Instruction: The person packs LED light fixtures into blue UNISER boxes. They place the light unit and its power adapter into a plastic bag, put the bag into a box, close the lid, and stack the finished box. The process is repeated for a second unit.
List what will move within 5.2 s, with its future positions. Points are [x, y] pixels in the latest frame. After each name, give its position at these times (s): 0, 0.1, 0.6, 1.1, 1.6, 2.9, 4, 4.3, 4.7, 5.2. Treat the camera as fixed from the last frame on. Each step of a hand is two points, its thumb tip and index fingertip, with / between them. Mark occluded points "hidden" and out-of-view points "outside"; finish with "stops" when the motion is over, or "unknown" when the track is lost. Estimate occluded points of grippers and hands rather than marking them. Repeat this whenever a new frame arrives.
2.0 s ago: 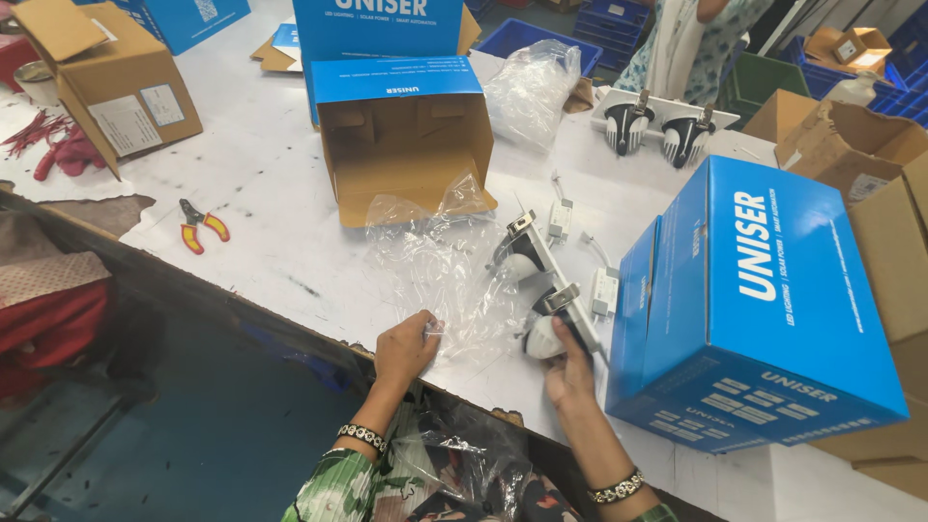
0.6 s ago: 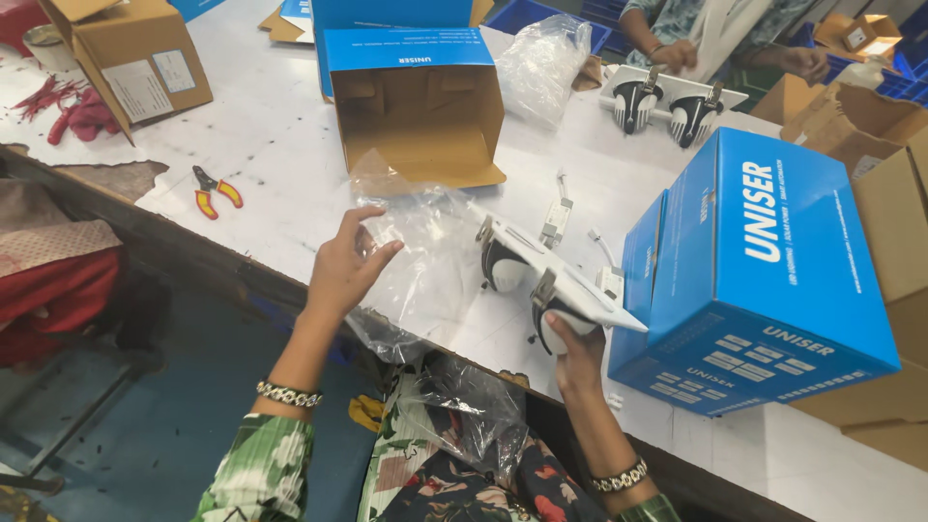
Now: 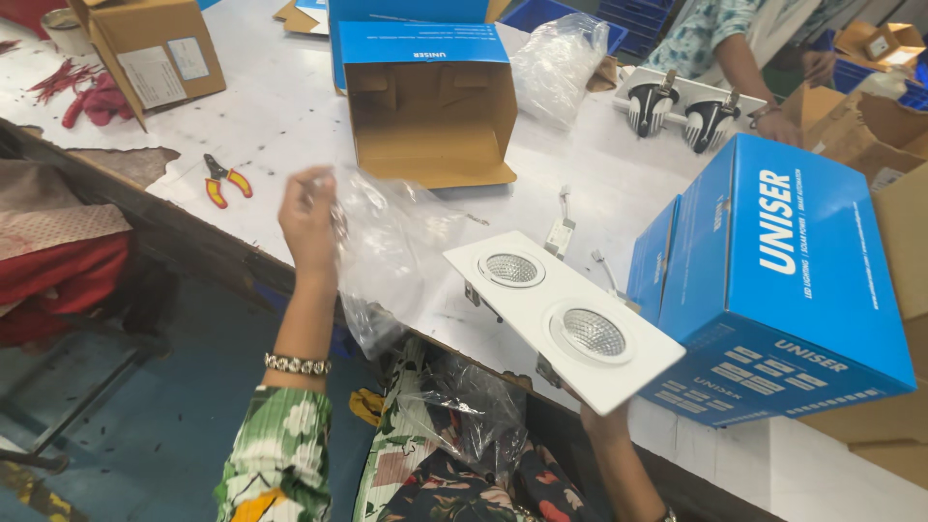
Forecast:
white twin LED light fixture: [558, 312] [564, 312] [568, 362] [563, 311] [562, 327] [509, 334] [545, 297] [549, 303] [542, 300] [535, 312]
clear plastic bag: [389, 254] [356, 222] [378, 213] [360, 233] [394, 221] [432, 165] [435, 188] [399, 211] [348, 228] [328, 268]
left hand: [326, 176]/[323, 167] [286, 151]/[284, 142] [477, 205]/[471, 203] [450, 192]/[440, 192] [493, 216]/[488, 221] [560, 288]/[567, 283] [573, 330]/[587, 321] [424, 340]/[435, 329] [417, 257]/[422, 253] [443, 309]/[451, 300]
right hand: [582, 356]/[582, 332] [589, 357]/[597, 324] [646, 411]/[646, 375] [576, 395]/[608, 351] [595, 419]/[621, 367] [529, 405]/[557, 369] [550, 391]/[577, 356] [578, 399]/[602, 354] [591, 398]/[595, 361] [602, 382]/[586, 347]

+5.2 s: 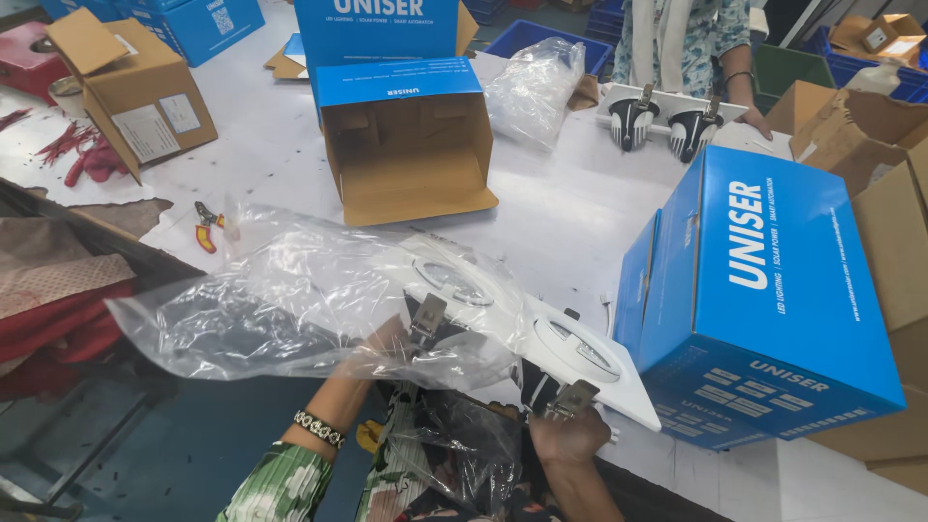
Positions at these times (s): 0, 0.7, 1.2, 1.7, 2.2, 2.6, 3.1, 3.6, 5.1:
white twin LED light fixture: [515, 326] [520, 327] [508, 329] [485, 327] [480, 310] [484, 302] [494, 310] [491, 311] [436, 310]
clear plastic bag: [312, 297] [375, 284] [448, 282] [422, 277] [420, 272] [432, 274] [457, 274] [449, 288] [407, 268]
left hand: [427, 330]/[436, 320] [494, 343]/[499, 343] [471, 436]/[474, 426] [475, 327]/[461, 293] [475, 334]/[471, 317] [509, 344]/[494, 339] [445, 397]/[431, 359] [439, 361]/[424, 338] [454, 356]/[440, 320]
right hand: [585, 393]/[568, 358] [587, 393]/[569, 357] [528, 380]/[533, 358] [485, 390]/[510, 355] [477, 386]/[485, 365] [477, 383]/[487, 361] [481, 381]/[491, 365] [490, 374]/[496, 358] [444, 379]/[457, 331]

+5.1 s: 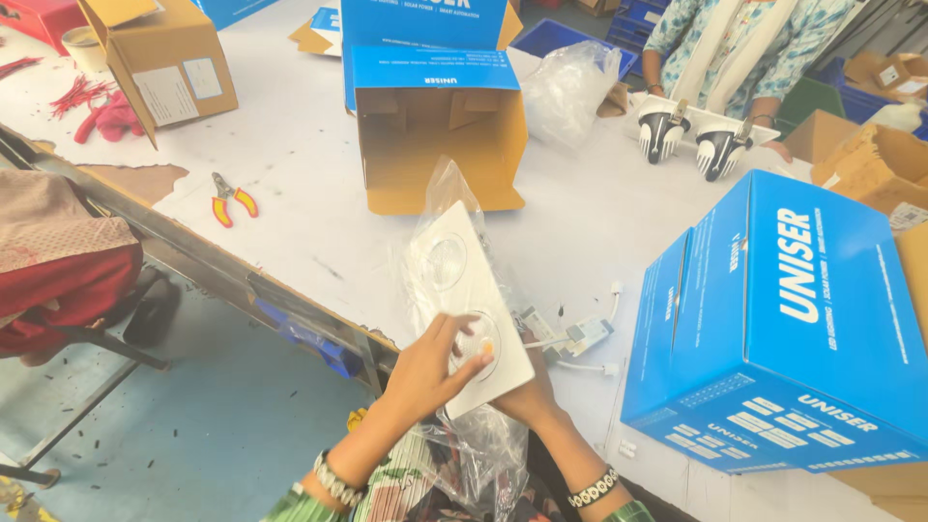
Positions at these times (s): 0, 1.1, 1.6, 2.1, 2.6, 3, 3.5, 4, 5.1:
white twin LED light fixture: [464, 304] [473, 321] [470, 303] [480, 301] [476, 313] [491, 321] [500, 278] [444, 292] [466, 302]
clear plastic bag: [447, 261] [458, 238] [465, 253] [466, 249] [473, 255] [499, 277] [488, 234] [411, 273] [420, 280]
white power adapter with cable: [586, 336] [586, 336] [586, 336] [586, 336] [586, 336] [607, 368] [590, 328] [465, 280] [518, 309]
white power adapter with cable: [538, 328] [538, 328] [538, 328] [538, 328] [538, 328] [524, 317] [509, 304] [495, 292] [496, 303]
left hand: [490, 360]/[476, 319] [511, 327]/[504, 314] [541, 348]/[531, 311] [512, 321]/[508, 307] [556, 354]/[557, 346] [579, 393]/[574, 379] [497, 340]/[493, 333] [433, 377]/[437, 376] [483, 392]/[476, 390]
right hand: [468, 378]/[484, 329] [471, 378]/[497, 322] [475, 373]/[493, 335] [478, 378]/[507, 332] [481, 385]/[511, 344] [494, 394]/[520, 361] [528, 330]/[501, 301] [451, 350]/[456, 343] [489, 387]/[469, 356]

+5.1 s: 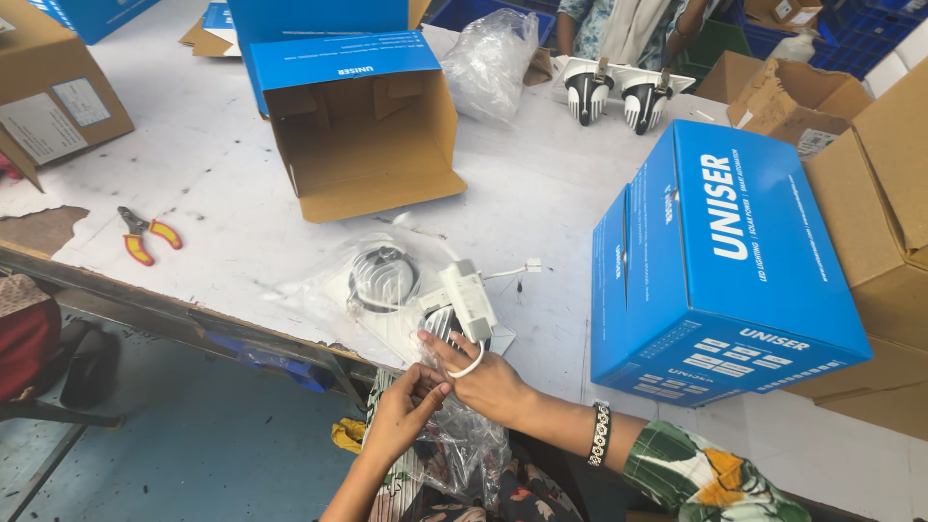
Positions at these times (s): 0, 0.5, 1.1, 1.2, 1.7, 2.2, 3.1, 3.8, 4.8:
white twin LED light fixture: [413, 302] [416, 305] [417, 304] [418, 302] [414, 302] [412, 304] [417, 316] [423, 312] [443, 338]
clear plastic bag: [362, 290] [375, 297] [385, 295] [384, 292] [374, 293] [368, 295] [376, 294] stops
white power adapter with cable: [468, 297] [493, 325] [499, 325] [502, 325] [508, 322] [490, 321] [486, 320] [486, 292] [506, 338]
white power adapter with cable: [435, 297] [460, 298] stops
left hand: [448, 386]/[442, 385] [451, 380]/[410, 349] [478, 371]/[450, 313] [477, 368]/[448, 310] [469, 344]/[460, 328] [443, 344]/[435, 338] [440, 337]/[432, 329] [435, 315]/[429, 309] [454, 358]/[449, 346]
right hand: [455, 379]/[429, 354] [445, 384]/[426, 350] [450, 395]/[428, 373] [448, 388]/[429, 365] [456, 375]/[442, 357] [451, 391]/[443, 386] [503, 386]/[465, 407] [496, 347]/[485, 348] [548, 369]/[549, 369]

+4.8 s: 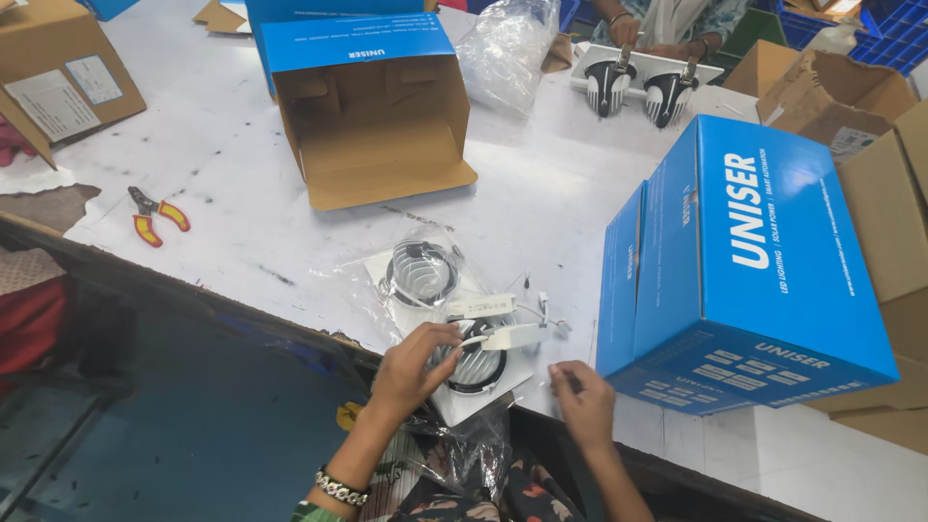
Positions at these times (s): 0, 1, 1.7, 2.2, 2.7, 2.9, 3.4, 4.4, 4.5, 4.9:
white power adapter with cable: [513, 336] [487, 372] [450, 413] [487, 355] [491, 337] [479, 336] [446, 333] [428, 317] [450, 321] [462, 284]
white power adapter with cable: [480, 307] [481, 341] hidden hidden hidden hidden hidden hidden hidden hidden
left hand: [459, 353]/[454, 340] [441, 323]/[437, 310] [468, 317]/[484, 300] [477, 332]/[477, 317] [488, 365]/[489, 328] [472, 357]/[470, 325] [442, 349]/[441, 321] [447, 325]/[432, 298] [469, 338]/[456, 307] [477, 299]/[462, 271]
right hand: [553, 368]/[555, 368] [519, 355]/[513, 337] [493, 384]/[484, 345] [509, 315]/[502, 309] [515, 330]/[506, 301] [519, 339]/[513, 299] [515, 317]/[506, 310] [501, 344]/[511, 324] [494, 334]/[510, 313] [520, 335]/[528, 319]

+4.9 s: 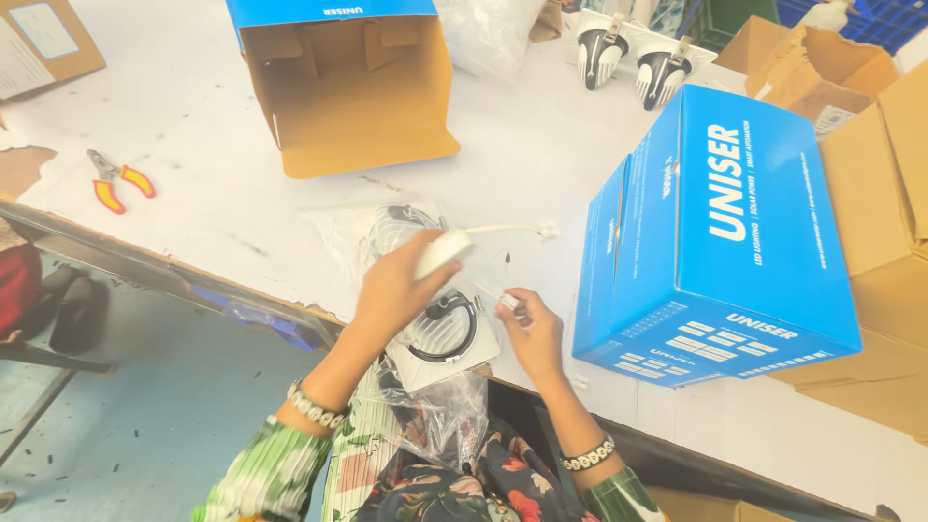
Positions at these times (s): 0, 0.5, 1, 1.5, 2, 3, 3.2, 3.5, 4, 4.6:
white power adapter with cable: [441, 252] [478, 273] [476, 277] [461, 287] [482, 316] [464, 310] [458, 312] [456, 289] stops
left hand: [456, 267]/[442, 240] [470, 290]/[469, 258] [471, 289]/[473, 259] [460, 303]/[459, 266] [479, 328]/[471, 295] [410, 298]/[407, 282] [401, 283]/[411, 277] [397, 286]/[400, 272] [400, 286]/[395, 268] [450, 259]/[439, 244]
right hand: [500, 307]/[509, 291] [477, 310]/[478, 291] [474, 272]/[483, 279] [524, 318]/[546, 253] [540, 330]/[525, 316] [501, 325]/[500, 301] [481, 329]/[492, 301] [481, 301]/[483, 273] [476, 296]/[474, 268] [471, 304]/[469, 278]

